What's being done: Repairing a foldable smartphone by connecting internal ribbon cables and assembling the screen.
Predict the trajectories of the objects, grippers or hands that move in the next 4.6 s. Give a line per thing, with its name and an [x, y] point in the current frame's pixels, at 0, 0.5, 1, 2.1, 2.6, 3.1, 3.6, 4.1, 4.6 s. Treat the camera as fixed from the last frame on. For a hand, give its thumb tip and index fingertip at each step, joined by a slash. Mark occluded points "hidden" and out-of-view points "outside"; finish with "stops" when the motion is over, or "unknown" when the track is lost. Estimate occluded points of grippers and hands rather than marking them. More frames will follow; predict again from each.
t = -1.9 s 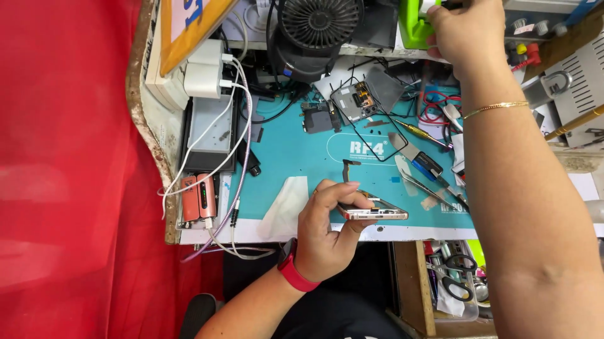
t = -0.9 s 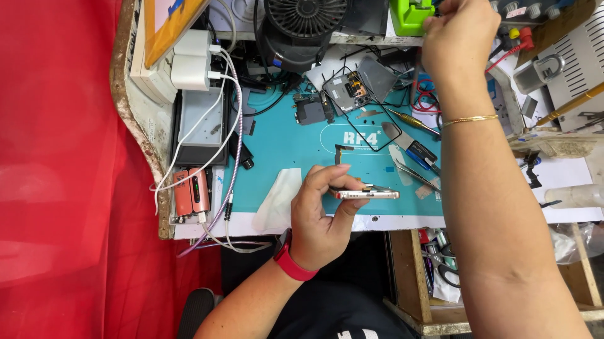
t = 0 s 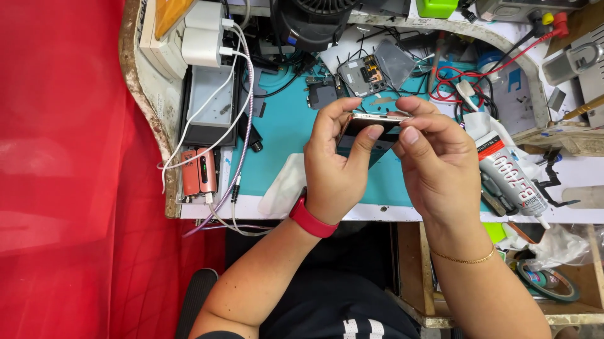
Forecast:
opened foldable smartphone: [377, 130] [373, 130] [378, 132] [363, 223] [473, 182] [531, 197] [430, 195] [344, 160] [343, 160]
white wiping cloth: [284, 186] [284, 186] [284, 186] [284, 186] [305, 168] [326, 207] [352, 253] [290, 195] [259, 196]
black ribbon cable: hidden hidden hidden hidden [470, 210] [524, 222] [418, 215] [336, 182] [337, 183]
left hand: [375, 127]/[359, 104] [375, 127]/[358, 104] [375, 132]/[358, 109] [362, 263]/[368, 263] [313, 176]/[302, 147] [300, 140]/[316, 132] [346, 247]/[343, 247] [285, 180]/[290, 171] [331, 216]/[327, 170]
right hand: [406, 134]/[409, 126] [401, 131]/[408, 121] [394, 134]/[426, 105] [391, 223]/[364, 216] [491, 211]/[469, 189] [548, 226]/[529, 201] [456, 210]/[435, 191] [357, 169]/[344, 160] [371, 183]/[367, 167]

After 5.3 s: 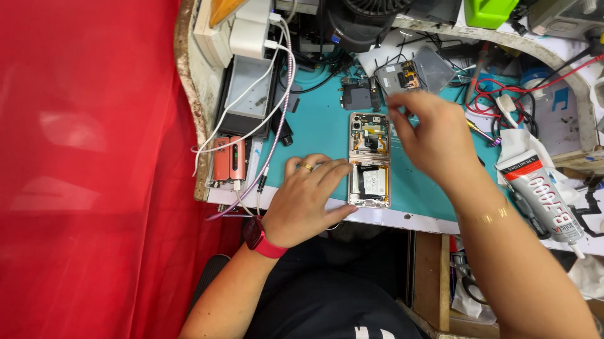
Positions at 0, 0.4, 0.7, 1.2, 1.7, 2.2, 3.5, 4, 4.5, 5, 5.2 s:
small circuit board: [352, 81] [351, 79] [373, 117] [415, 187] [423, 187] [405, 191] [418, 180] [416, 179] [389, 166] [384, 168] [383, 169]
black ribbon cable: [361, 180] [361, 180] [361, 180] [361, 180] hidden hidden [363, 174] [369, 169] [376, 164] [371, 166] [370, 168]
left hand: [351, 208]/[354, 167] [356, 207]/[347, 172] [349, 194]/[348, 181] [351, 186]/[368, 191] [356, 180]/[365, 189] [399, 196]/[401, 182] [367, 209]/[373, 189] [377, 178]/[366, 176] [379, 165]/[387, 162] [376, 168]/[380, 152] [375, 169]/[381, 152]
right hand: [394, 114]/[387, 103] [367, 83]/[355, 74] [396, 95]/[381, 87] [425, 198]/[420, 176] [434, 193]/[418, 172] [415, 191]/[400, 186] [428, 179]/[420, 175] [426, 177]/[419, 175] [399, 169]/[398, 161] [395, 170]/[392, 163] [392, 172]/[391, 163]

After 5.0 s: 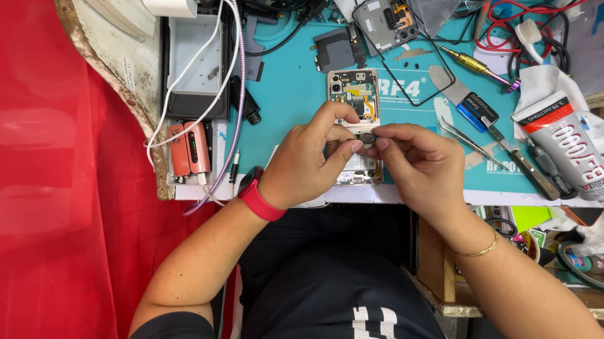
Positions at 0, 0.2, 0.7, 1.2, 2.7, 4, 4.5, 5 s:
small circuit board: [367, 138] [366, 139] [368, 141] [364, 146] [367, 175] [361, 177] stops
black ribbon cable: [351, 138] [349, 140] [350, 144] [344, 148] [346, 149] [343, 144] [340, 144] [338, 144]
left hand: [353, 142]/[356, 123] [353, 143]/[357, 122] [357, 152]/[361, 120] [356, 154]/[363, 122] [358, 179]/[358, 179] [351, 181]/[354, 164] [344, 181]/[352, 166] [351, 174]/[351, 170]
right hand: [379, 141]/[375, 132] [376, 144]/[373, 133] [373, 148]/[376, 134] [373, 153]/[374, 141] [419, 134]/[417, 124] [380, 183]/[366, 172] [370, 181]/[364, 172] [378, 175]/[364, 172]

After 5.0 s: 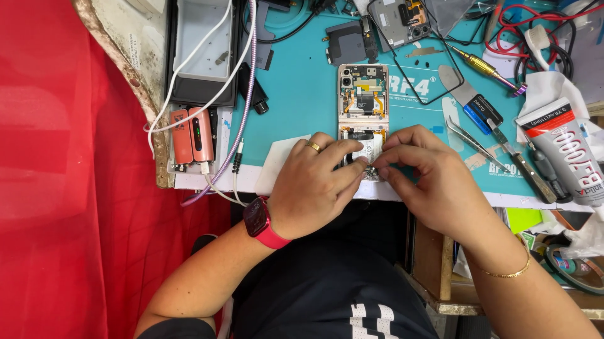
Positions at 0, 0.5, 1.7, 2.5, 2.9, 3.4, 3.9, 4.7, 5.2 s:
left hand: [363, 169]/[362, 165] [361, 168]/[366, 164] [359, 168]/[361, 170] [364, 166]/[363, 170] [363, 167]/[364, 167] [359, 182]/[366, 164] [360, 180]/[369, 176] [355, 183]/[365, 149] [353, 183]/[366, 147]
right hand: [388, 171]/[374, 168] [399, 147]/[379, 160] [391, 159]/[382, 162] [395, 170]/[382, 163] [388, 173]/[384, 171] [398, 178]/[378, 174] [395, 191]/[384, 179] [393, 198]/[376, 180] [406, 181]/[397, 176]

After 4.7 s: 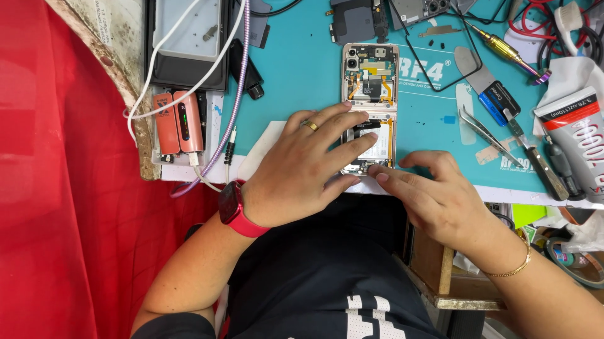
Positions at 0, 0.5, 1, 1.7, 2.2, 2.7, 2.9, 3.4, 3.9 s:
black ribbon cable: [361, 129] [361, 129] [361, 129] [361, 129] [361, 129] [361, 129] [361, 129] [361, 129] [352, 140]
left hand: [358, 176]/[372, 141] [357, 176]/[372, 138] [360, 173]/[374, 133] [359, 175]/[372, 135] [358, 175]/[371, 132] [356, 175]/[373, 150] [354, 177]/[365, 145] [359, 177]/[344, 124] [356, 176]/[351, 135]
right hand: [400, 194]/[382, 175] [413, 176]/[405, 171] [407, 180]/[400, 171] [408, 178]/[399, 169] [397, 185]/[381, 177] [438, 178]/[424, 177] [425, 181]/[414, 179] [427, 177]/[402, 166] [396, 138]/[385, 133]

